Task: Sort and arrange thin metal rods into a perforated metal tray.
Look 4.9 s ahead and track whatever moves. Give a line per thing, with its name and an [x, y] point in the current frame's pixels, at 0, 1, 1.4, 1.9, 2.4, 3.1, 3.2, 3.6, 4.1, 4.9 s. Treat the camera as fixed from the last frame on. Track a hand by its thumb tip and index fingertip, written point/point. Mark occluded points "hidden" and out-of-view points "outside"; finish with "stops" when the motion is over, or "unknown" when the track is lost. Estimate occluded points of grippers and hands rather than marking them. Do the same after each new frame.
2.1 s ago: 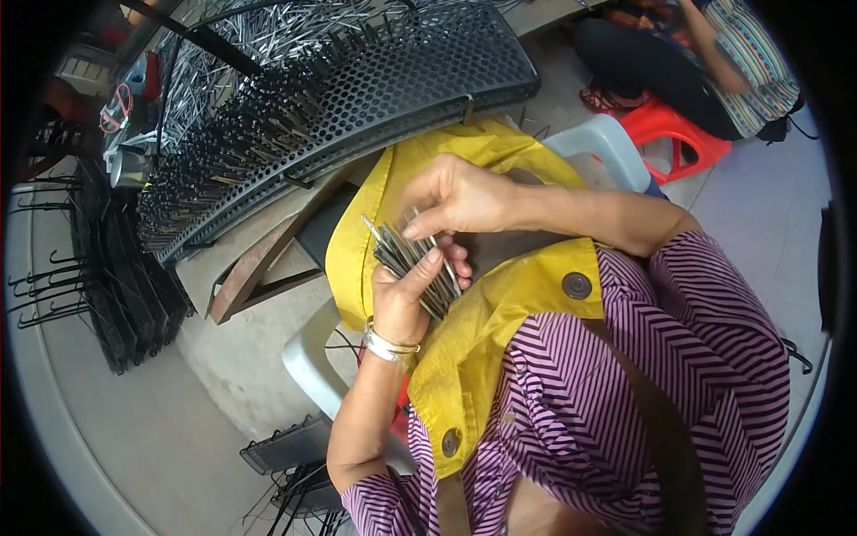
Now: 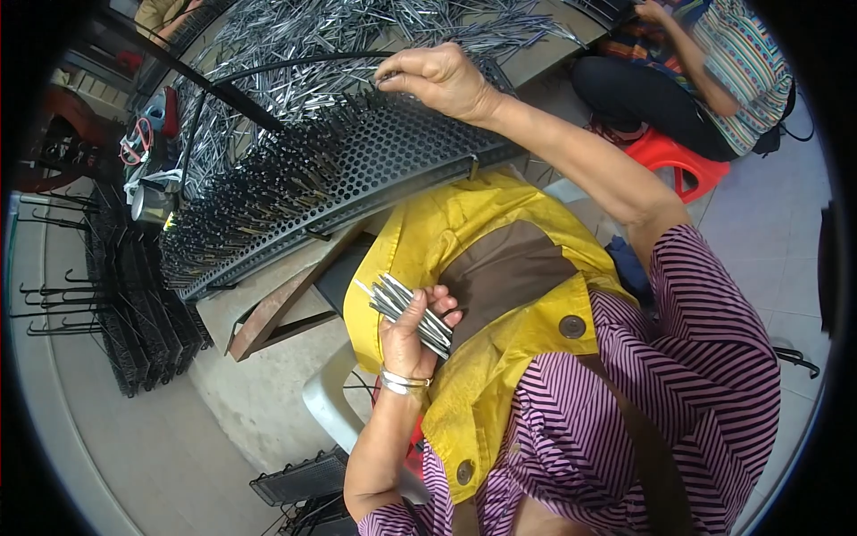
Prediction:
small bunch of metal rods: [384, 83] [372, 92] [372, 92] [387, 94] [389, 89] [392, 84] [393, 84] [393, 95] [348, 85] [365, 84]
right hand: [385, 83]/[377, 76] [377, 95]/[369, 87] [375, 93]/[369, 86] [402, 85]/[394, 80] [406, 76]/[400, 74] [407, 74]/[399, 70] [409, 73]/[402, 69] [402, 90]/[394, 84] [355, 80]/[353, 78] [362, 81]/[363, 72]

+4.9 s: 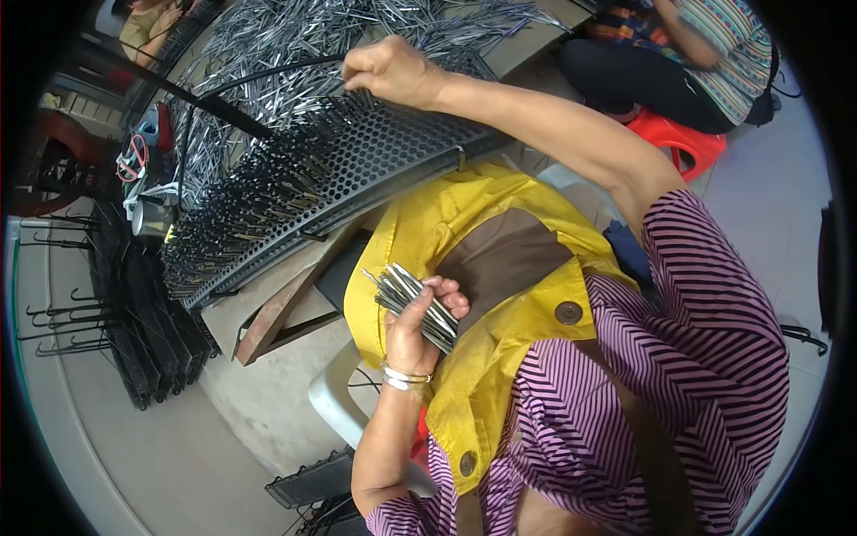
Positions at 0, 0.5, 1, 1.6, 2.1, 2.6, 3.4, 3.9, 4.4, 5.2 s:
small bunch of metal rods: [348, 86] [334, 98] hidden hidden hidden hidden hidden hidden hidden hidden
small bunch of metal rods: hidden hidden hidden [439, 284] [393, 93] [364, 86] [324, 88] [326, 96] hidden hidden
right hand: [344, 82]/[345, 74] [337, 93]/[337, 86] [394, 212]/[401, 197] [426, 270]/[433, 273] [392, 68]/[391, 67] [359, 75]/[360, 69] [328, 84]/[330, 86] [331, 97]/[328, 89] [311, 104]/[324, 90] [418, 274]/[424, 278]

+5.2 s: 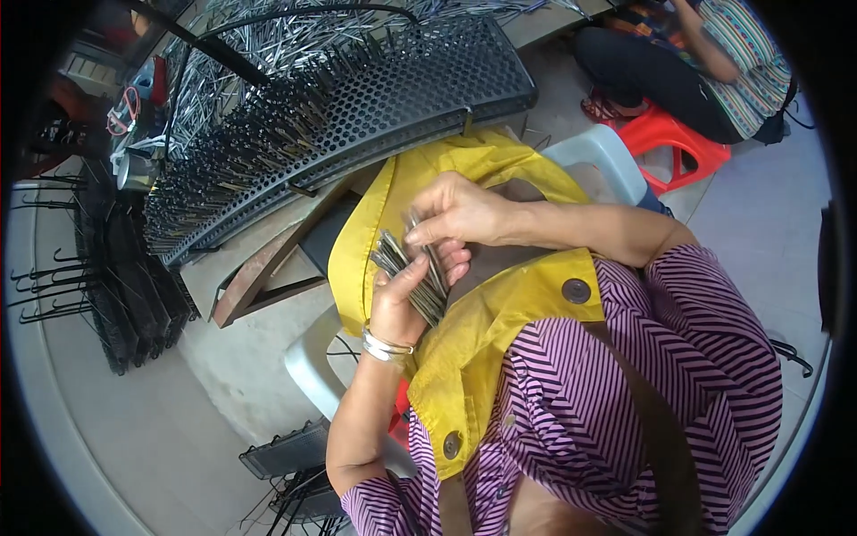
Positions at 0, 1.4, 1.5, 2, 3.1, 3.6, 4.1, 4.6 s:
small bunch of metal rods: [427, 249] [360, 48] [362, 43] [356, 50] [364, 51] [356, 57] [341, 54] [338, 70]
left hand: [425, 259]/[439, 235] [413, 254]/[424, 246] unknown
right hand: [413, 239]/[419, 243] [355, 44]/[351, 38] [357, 43]/[352, 39] [355, 48]/[352, 43] [358, 44]/[353, 40] [352, 54]/[356, 49] [338, 54]/[350, 46] [339, 57]/[338, 52]

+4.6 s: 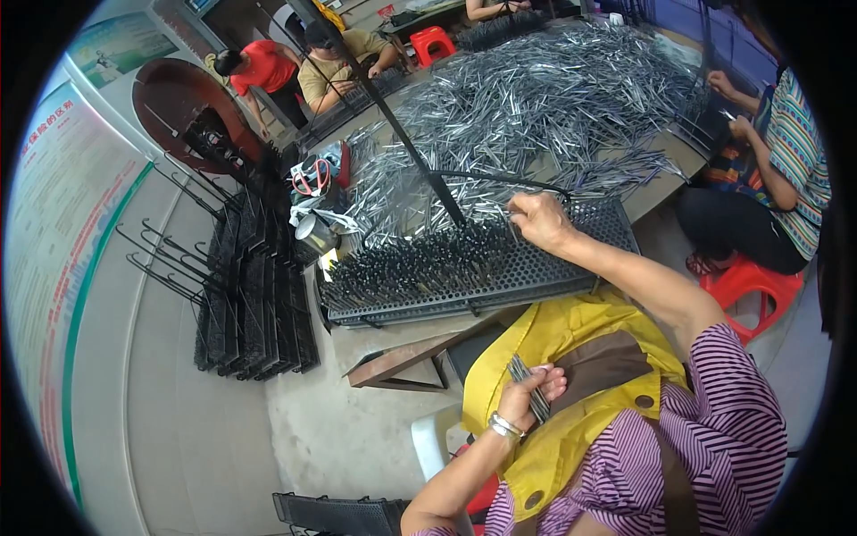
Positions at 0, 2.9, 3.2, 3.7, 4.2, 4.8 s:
right hand: [515, 216]/[515, 211] [493, 199]/[491, 199] [494, 198]/[494, 199] [518, 208]/[524, 213] [520, 215]/[525, 216] [514, 220]/[511, 219]

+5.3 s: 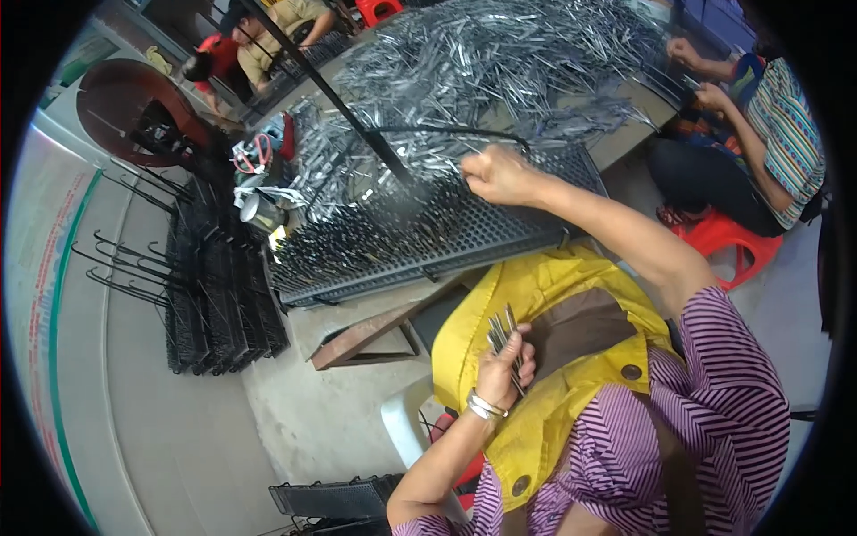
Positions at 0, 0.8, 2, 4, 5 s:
small bunch of metal rods: hidden [512, 338] [521, 194] [477, 180] hidden
right hand: [475, 177]/[475, 177] [511, 325]/[516, 330] [530, 160]/[525, 156] [482, 167]/[473, 161] [471, 185]/[468, 179]

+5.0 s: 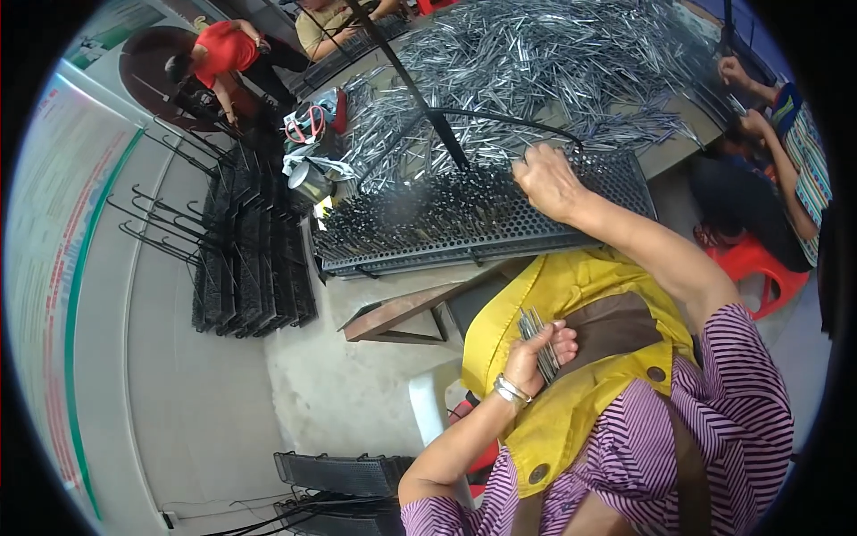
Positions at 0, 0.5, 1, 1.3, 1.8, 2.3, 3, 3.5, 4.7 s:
small bunch of metal rods: hidden [552, 328] [560, 315] [564, 318] [576, 236] [588, 189] [581, 187] [569, 181] [540, 185]
right hand: [524, 176]/[522, 170] [545, 320]/[547, 324] [558, 299]/[558, 300] [562, 297]/[561, 297] [596, 199]/[591, 200] [596, 167]/[596, 167] [593, 165]/[591, 165] [585, 162]/[581, 157] [546, 184]/[546, 178]

